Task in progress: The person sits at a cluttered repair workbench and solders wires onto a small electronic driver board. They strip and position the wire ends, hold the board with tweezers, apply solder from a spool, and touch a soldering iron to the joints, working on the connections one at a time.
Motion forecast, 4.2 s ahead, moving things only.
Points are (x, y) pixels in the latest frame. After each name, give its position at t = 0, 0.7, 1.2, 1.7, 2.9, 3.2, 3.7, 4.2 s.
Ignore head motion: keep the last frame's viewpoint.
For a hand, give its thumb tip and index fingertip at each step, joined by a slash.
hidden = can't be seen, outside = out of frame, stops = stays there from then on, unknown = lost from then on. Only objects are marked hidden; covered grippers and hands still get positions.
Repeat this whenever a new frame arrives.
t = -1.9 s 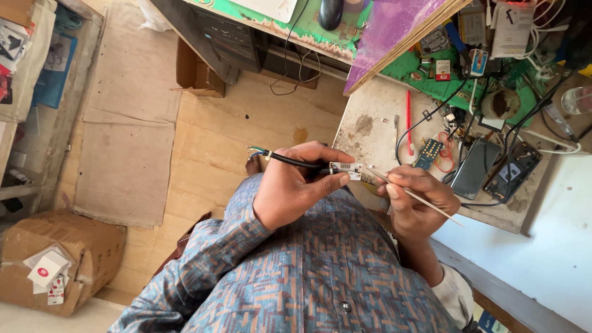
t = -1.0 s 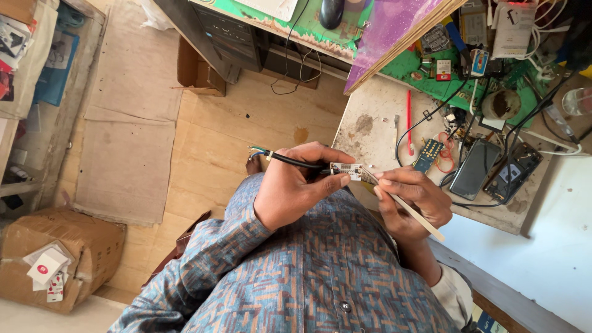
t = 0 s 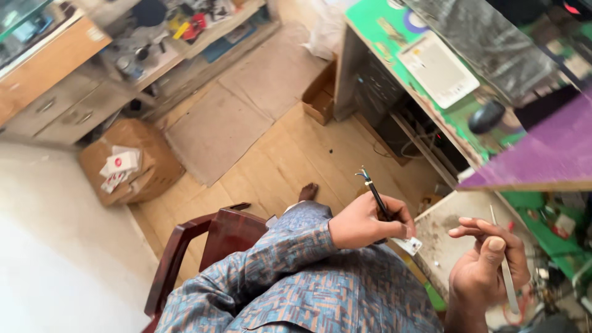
metal tweezers: (504, 264) (434, 180) (461, 193) (483, 238) (466, 298) (463, 297) (460, 295) (459, 288)
short black cable with stripped coloured wires: (377, 198) (389, 188) (411, 178) (412, 176) (410, 208) stops
orange LED bulb with wired driver board: (407, 244) (380, 246) (382, 218) (373, 210) (367, 141) (364, 139) (366, 144) (368, 145)
left hand: (405, 232)/(409, 235) (408, 201)/(402, 225) (409, 180)/(410, 201) (407, 182)/(403, 198) (405, 209)/(419, 193) (402, 199)/(422, 187) (407, 208)/(425, 194) (408, 206)/(424, 193)
right hand: (501, 241)/(481, 233) (403, 173)/(416, 174) (422, 173)/(446, 184) (504, 242)/(481, 215) (453, 279)/(470, 276) (452, 276)/(466, 273) (445, 266)/(460, 264) (445, 266)/(462, 263)

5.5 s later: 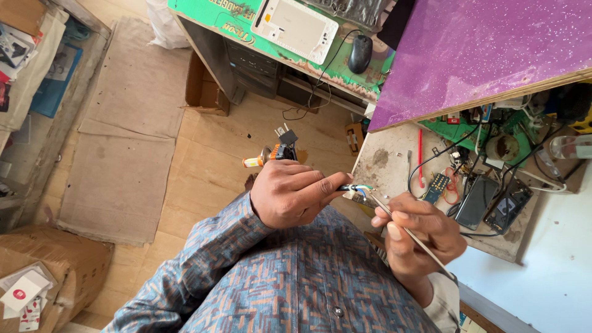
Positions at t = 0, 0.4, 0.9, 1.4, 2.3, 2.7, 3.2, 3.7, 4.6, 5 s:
metal tweezers: (411, 235) (405, 241) (392, 241) (400, 249) (466, 194) (476, 198) (490, 204) (465, 226) (455, 250) (440, 240)
short black cable with stripped coloured wires: (344, 188) (345, 189) (345, 190) (348, 191) (334, 186) (350, 166) (360, 167) (385, 188) (356, 183) (358, 188)
orange LED bulb with wired driver board: (275, 154) (278, 156) (280, 157) (285, 159) (298, 170) (346, 204) (355, 204) (376, 231) (360, 229) (362, 232)
round tin of soldering flux: (502, 148) (502, 148) (502, 148) (502, 148) (502, 148) (504, 148) (493, 169) (436, 208) (402, 205) (403, 209)
left hand: (336, 191)/(346, 174) (337, 193)/(349, 177) (339, 195)/(350, 177) (341, 195)/(351, 179) (338, 185)/(339, 177) (357, 172)/(355, 174) (371, 175)/(366, 176) (402, 216)/(399, 183) (388, 218)/(384, 182) (391, 222)/(385, 189)
right hand: (394, 222)/(399, 212) (385, 230)/(395, 219) (372, 224)/(383, 220) (380, 228)/(390, 224) (464, 175)/(457, 171) (480, 143)/(518, 148) (466, 173)/(499, 180) (414, 225)/(461, 223) (433, 225)/(441, 220) (420, 217)/(430, 217)

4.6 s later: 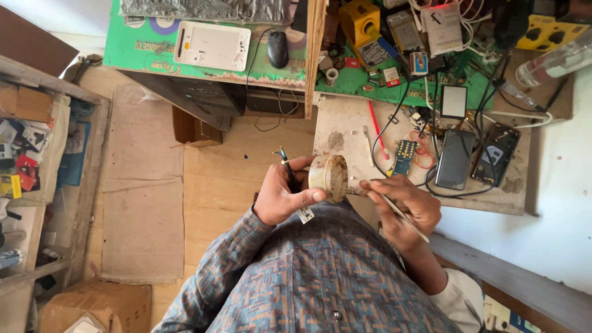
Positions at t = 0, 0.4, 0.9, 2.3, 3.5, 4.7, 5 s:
metal tweezers: (398, 211) (379, 205) (371, 205) (402, 204) (439, 192) (363, 215) (370, 217)
short black cable with stripped coloured wires: (289, 170) (292, 174) (286, 174) (309, 181) (309, 193) (317, 182) (317, 182)
orange LED bulb with wired driver board: (304, 214) (307, 217) (304, 218) (322, 220) (323, 214) (255, 213) (255, 213)
round tin of soldering flux: (329, 179) (332, 182) (326, 183) (362, 187) (437, 102) stops
left hand: (322, 195)/(324, 162) (326, 199)/(327, 169) (322, 199)/(323, 168) (342, 202)/(342, 179) (326, 185)/(323, 193) (328, 182)/(317, 198) (329, 181)/(319, 196)
right hand: (371, 191)/(375, 184) (356, 186)/(360, 183) (351, 187)/(353, 185) (361, 207)/(393, 191) (458, 188)/(423, 170) (341, 198)/(347, 197) (346, 199)/(355, 197)

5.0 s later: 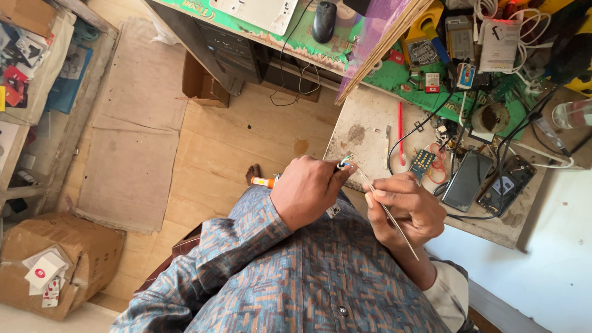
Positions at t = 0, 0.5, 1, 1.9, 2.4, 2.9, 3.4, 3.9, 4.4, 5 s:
metal tweezers: (388, 215) (384, 212) (384, 212) (395, 210) (391, 209) (395, 210) (403, 214) (400, 206) (404, 206) (407, 207)
right hand: (367, 191)/(379, 191) (363, 192)/(369, 189) (363, 193)/(371, 189) (372, 190)/(381, 186) (367, 193)/(376, 189) (371, 189)/(377, 189) (377, 196)/(389, 194) (378, 190)/(386, 189) (381, 188)/(389, 189) (385, 189)/(391, 189)

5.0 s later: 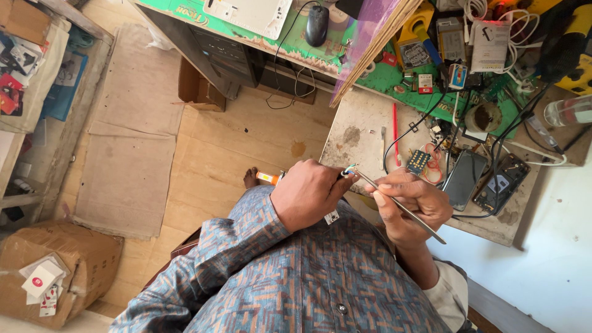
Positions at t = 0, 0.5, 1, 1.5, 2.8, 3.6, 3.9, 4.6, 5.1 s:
metal tweezers: (401, 206) (399, 205) (394, 209) (389, 212) (393, 221) (395, 217) (397, 215) (418, 175) (432, 159)
short black cable with stripped coloured wires: (343, 173) (343, 173) (344, 173) (344, 172) (346, 173) (346, 174) (346, 174) (323, 163) (312, 159)
orange LED bulb with wired driver board: (271, 179) (271, 178) (272, 179) (272, 179) (274, 180) (275, 182) (275, 182) (323, 205) (323, 197)
left hand: (355, 177)/(342, 185) (355, 177)/(338, 188) (356, 178)/(338, 188) (356, 178)/(338, 190) (357, 177)/(339, 189) (357, 179)/(340, 192) (356, 181)/(337, 193) (337, 165)/(324, 190) (331, 157)/(324, 183)
right hand: (379, 188)/(386, 189) (377, 190)/(384, 187) (371, 194)/(378, 188) (366, 193)/(371, 192) (372, 199)/(381, 196) (374, 199)/(382, 194) (374, 199)/(381, 194) (412, 166)/(407, 166) (415, 156)/(423, 165)

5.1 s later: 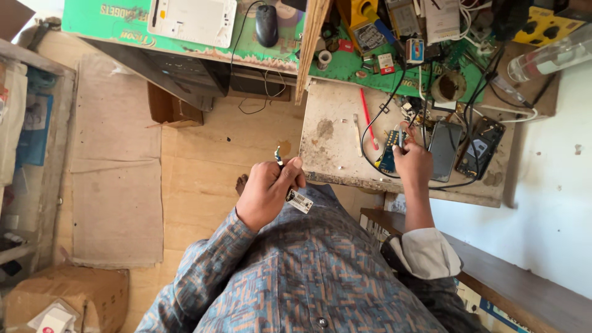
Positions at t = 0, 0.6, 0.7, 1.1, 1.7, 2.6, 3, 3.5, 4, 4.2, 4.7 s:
short black cable with stripped coloured wires: (280, 165) (279, 154) (281, 153) (282, 154) (323, 143) (401, 173) (410, 187) (385, 180) (378, 172) (378, 170) (371, 170)
orange LED bulb with wired driver board: (299, 201) (310, 173) (310, 174) (304, 187) (291, 170) (311, 117) (333, 95) (330, 112) stops
left hand: (298, 159)/(297, 186) (294, 145)/(306, 163) (295, 144)/(310, 160) (293, 146)/(315, 155) (280, 160)/(300, 145) (342, 133)/(353, 132) (359, 126)/(374, 124) (346, 149)/(355, 149) (349, 149)/(353, 147) (353, 152)/(352, 149) (344, 150)/(347, 145)
right hand: (390, 138)/(400, 144) (307, 193)/(310, 167) (300, 197)/(301, 161) (304, 173)/(293, 156) (324, 157)/(319, 153) (399, 180)/(394, 173) (407, 190)/(403, 184) (383, 177)/(378, 172) (375, 166)/(370, 160) (376, 163)/(370, 158) (369, 162)/(363, 159)

